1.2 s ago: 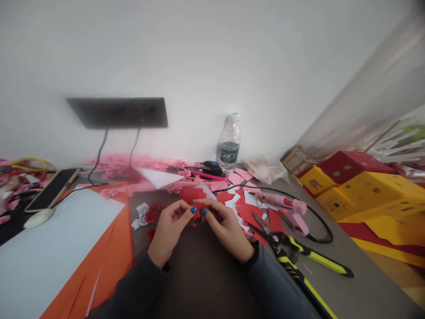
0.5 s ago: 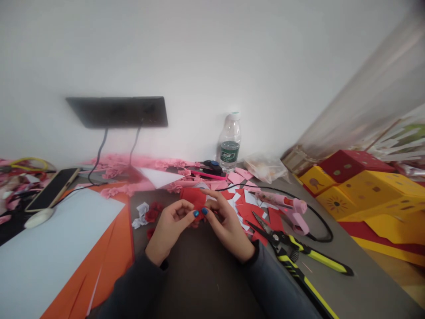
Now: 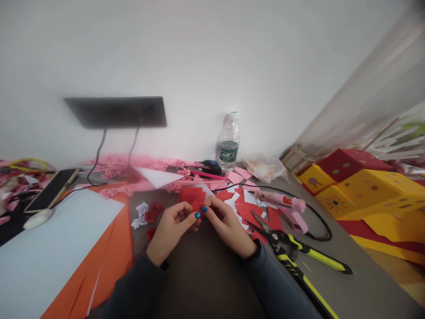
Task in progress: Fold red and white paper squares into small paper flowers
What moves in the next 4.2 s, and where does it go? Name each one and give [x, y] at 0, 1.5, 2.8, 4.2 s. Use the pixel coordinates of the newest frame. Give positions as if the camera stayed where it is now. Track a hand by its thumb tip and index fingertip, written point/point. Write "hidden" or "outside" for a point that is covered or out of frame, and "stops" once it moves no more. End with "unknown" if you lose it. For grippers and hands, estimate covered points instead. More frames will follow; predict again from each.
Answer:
left hand: [200, 212]/[197, 217] [197, 207]/[200, 205] [201, 215]/[202, 218] [197, 208]/[197, 214]
right hand: [202, 206]/[207, 217] [200, 212]/[196, 208] [202, 208]/[206, 214] [200, 209]/[204, 214]

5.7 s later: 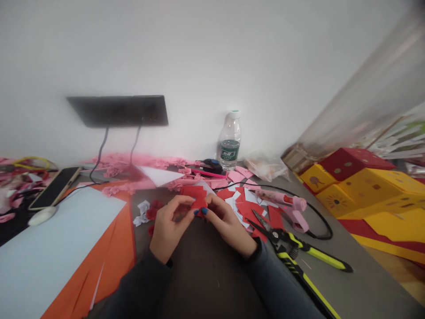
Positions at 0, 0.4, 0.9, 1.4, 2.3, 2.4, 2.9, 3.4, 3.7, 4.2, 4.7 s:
small folded red paper: [200, 210] [200, 209] [200, 211] [201, 211] [201, 211] [201, 213] [201, 215] stops

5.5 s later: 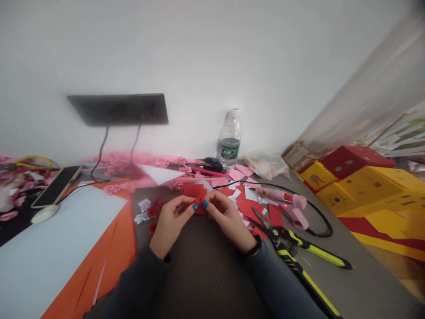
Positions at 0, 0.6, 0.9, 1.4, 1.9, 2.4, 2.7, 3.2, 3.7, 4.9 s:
small folded red paper: [200, 208] [197, 207] [200, 209] [198, 208] [197, 206] [199, 205] [198, 205] [198, 207] [201, 214] [202, 219]
left hand: [197, 205]/[197, 203] [206, 210]/[199, 212] [201, 206]/[201, 208] [198, 204]/[200, 206] [199, 204]/[201, 207] [199, 205]/[200, 207] [200, 206]/[197, 210] [201, 208]/[199, 210] [200, 211]/[200, 211] [201, 220]/[200, 222]
right hand: [203, 200]/[206, 207] [203, 204]/[204, 207] [205, 202]/[204, 203] [207, 206]/[205, 207] [202, 208]/[197, 212] [201, 205]/[201, 203] [200, 203]/[202, 203] [201, 205]/[203, 209] [205, 211]/[203, 209] [208, 218]/[204, 213]

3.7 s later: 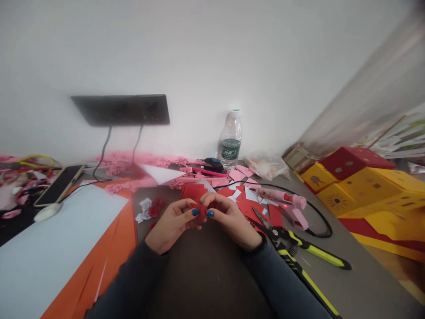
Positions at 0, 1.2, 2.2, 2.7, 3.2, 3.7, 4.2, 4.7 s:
small folded red paper: [202, 213] [203, 218] [200, 205] [201, 205] [200, 204] [199, 204] [199, 209] [198, 208]
left hand: [201, 210]/[200, 210] [202, 219]/[200, 221] [198, 204]/[201, 199] [203, 210]/[197, 207] [202, 205]/[201, 205] [201, 205]/[200, 208] stops
right hand: [206, 210]/[204, 208] [209, 217]/[205, 212] [200, 208]/[198, 200] [203, 204]/[206, 204] [205, 202]/[202, 199] [206, 202]/[203, 204] [207, 205]/[200, 209] [204, 208]/[201, 213]

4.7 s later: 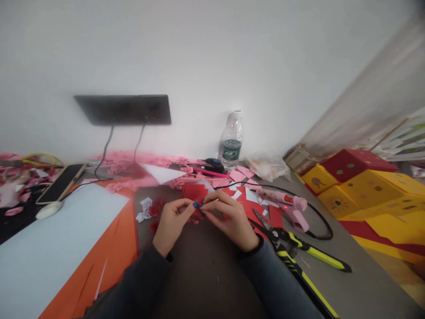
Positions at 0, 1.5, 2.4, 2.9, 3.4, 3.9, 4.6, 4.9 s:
left hand: [200, 204]/[201, 207] [196, 205]/[196, 197] [195, 204]/[198, 201] [198, 207]/[197, 208] [204, 211]/[196, 208] [204, 212]/[195, 210] [204, 214]/[197, 209] [206, 212]/[198, 206]
right hand: [205, 208]/[201, 213] [204, 199]/[206, 204] [202, 201]/[203, 206] [203, 200]/[203, 205] [200, 203]/[203, 209] [201, 206]/[204, 208] [200, 204]/[201, 209] [203, 203]/[205, 207]

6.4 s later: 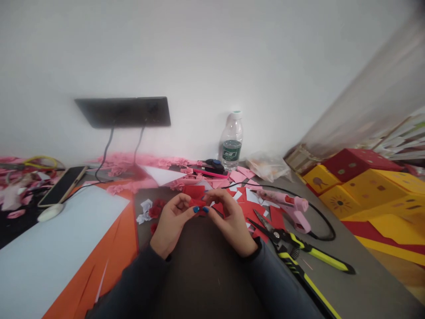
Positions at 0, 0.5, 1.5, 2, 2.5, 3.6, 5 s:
right hand: [206, 205]/[205, 198] [206, 204]/[206, 210] [206, 205]/[201, 202] [205, 205]/[201, 204] [205, 204]/[204, 207] [204, 207]/[203, 208] [208, 204]/[210, 207]

